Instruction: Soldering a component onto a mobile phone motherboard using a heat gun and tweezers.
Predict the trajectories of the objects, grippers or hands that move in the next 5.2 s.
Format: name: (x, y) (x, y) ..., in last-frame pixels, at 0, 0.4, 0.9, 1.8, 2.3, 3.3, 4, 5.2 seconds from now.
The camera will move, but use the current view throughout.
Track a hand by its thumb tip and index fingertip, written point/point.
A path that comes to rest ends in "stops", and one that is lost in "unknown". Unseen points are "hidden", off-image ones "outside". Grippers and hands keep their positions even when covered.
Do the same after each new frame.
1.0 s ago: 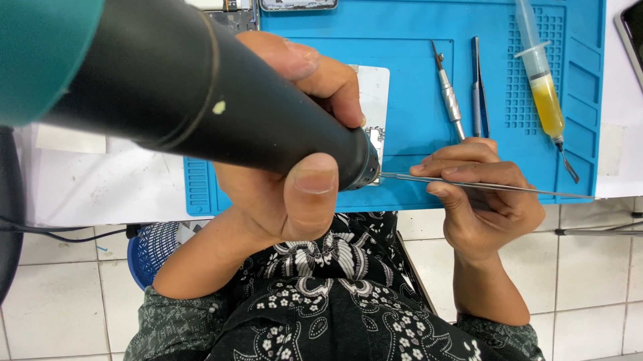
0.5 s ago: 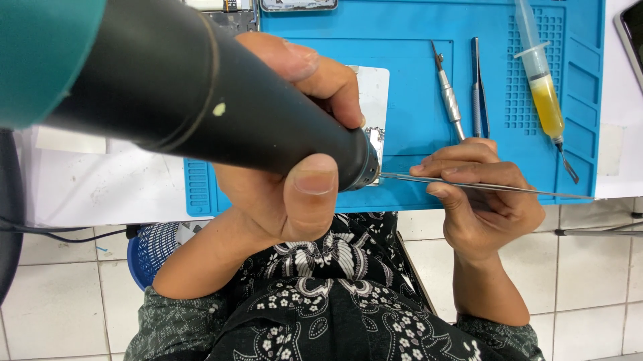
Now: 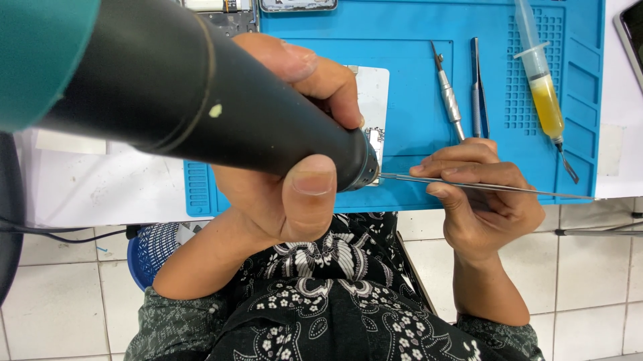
black and teal heat gun: (188, 87) (187, 87) (189, 86) (179, 87) (178, 87) (193, 84) (162, 85) (145, 86)
left hand: (323, 160)/(305, 66) (326, 165)/(307, 66) (323, 162)/(305, 69) (321, 162)/(298, 68) (323, 162)/(300, 66) (326, 160)/(307, 67) (311, 159)/(288, 61) (298, 162)/(275, 63)

